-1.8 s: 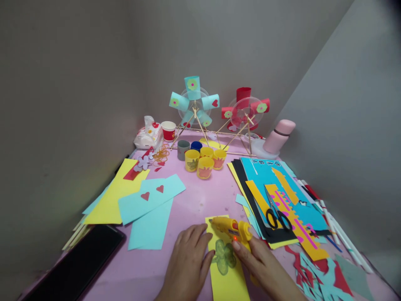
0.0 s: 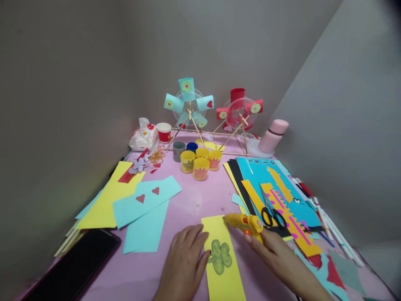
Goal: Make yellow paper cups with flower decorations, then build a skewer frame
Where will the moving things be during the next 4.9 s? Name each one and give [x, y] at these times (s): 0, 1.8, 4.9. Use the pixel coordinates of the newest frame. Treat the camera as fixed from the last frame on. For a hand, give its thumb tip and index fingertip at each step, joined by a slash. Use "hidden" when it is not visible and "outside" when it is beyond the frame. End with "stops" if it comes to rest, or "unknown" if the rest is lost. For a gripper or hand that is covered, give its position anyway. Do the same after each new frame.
yellow hot glue gun: [249, 224] [335, 263] [354, 292]
left hand: [206, 252]/[210, 237] [206, 247]/[207, 232] [205, 241]/[204, 224]
right hand: [245, 234]/[238, 229] [330, 283]/[317, 293] outside/[365, 282]

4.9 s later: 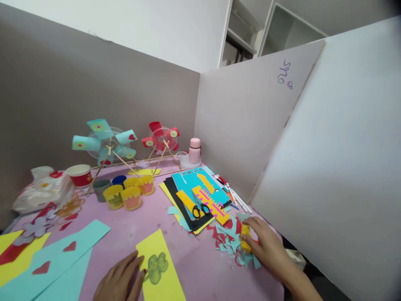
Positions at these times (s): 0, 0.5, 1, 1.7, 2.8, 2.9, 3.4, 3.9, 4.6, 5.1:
yellow paper strip with green flower: [159, 268] [159, 268] [153, 262] [162, 213] [140, 245] [140, 245] [142, 246] [146, 244] [146, 247] [144, 243]
left hand: [143, 275]/[143, 259] [140, 280]/[141, 264] [124, 276]/[127, 259] [143, 238]/[143, 241] [125, 242]/[132, 227] [127, 244]/[135, 227] [131, 247]/[140, 229] [134, 249]/[144, 232] [137, 250]/[148, 231] [130, 247]/[140, 224]
right hand: [246, 234]/[241, 227] [174, 253]/[175, 261] [163, 240]/[168, 247] [176, 196]/[178, 207] [151, 228]/[159, 239] [151, 229]/[157, 239] [150, 230]/[152, 241] [152, 227]/[154, 240] [152, 225]/[152, 238] [153, 223]/[151, 235]

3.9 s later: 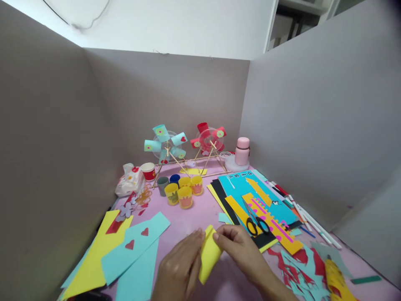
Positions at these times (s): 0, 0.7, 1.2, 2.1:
yellow paper strip with green flower: [209, 253] [211, 256] [209, 252] [209, 218]
left hand: [199, 253]/[206, 237] [201, 256]/[211, 238] [196, 251]/[202, 229] [199, 245]/[190, 230]
right hand: [213, 234]/[215, 248] [213, 232]/[213, 245] [216, 231]/[213, 242] [216, 222]/[218, 225]

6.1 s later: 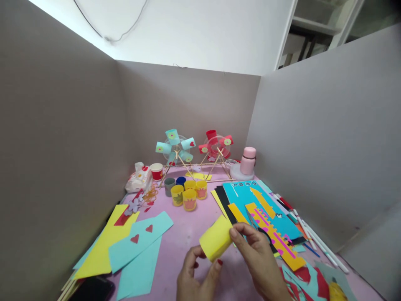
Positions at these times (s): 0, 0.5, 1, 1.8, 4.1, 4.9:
yellow paper strip with green flower: [217, 238] [218, 243] [216, 244] [205, 246] [208, 259] [223, 261]
left hand: [220, 257]/[210, 257] [214, 255]/[216, 267] [216, 254]/[217, 255] [211, 251]/[210, 241] [195, 249]/[202, 252] [196, 250]/[192, 244]
right hand: [231, 229]/[229, 240] [229, 231]/[229, 245] [228, 231]/[225, 246] [211, 251]/[211, 250] unknown

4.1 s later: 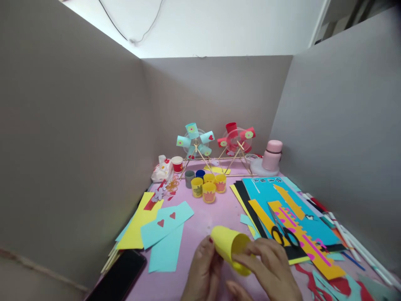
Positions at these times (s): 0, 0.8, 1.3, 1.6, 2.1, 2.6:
yellow paper strip with green flower: [230, 248] [246, 252] [236, 239] [228, 237] [235, 238] [222, 239]
left hand: [218, 237]/[223, 241] [217, 238]/[212, 231] [220, 238]/[217, 233] [211, 232]/[221, 230] [221, 248]/[221, 228] [227, 245]/[226, 241]

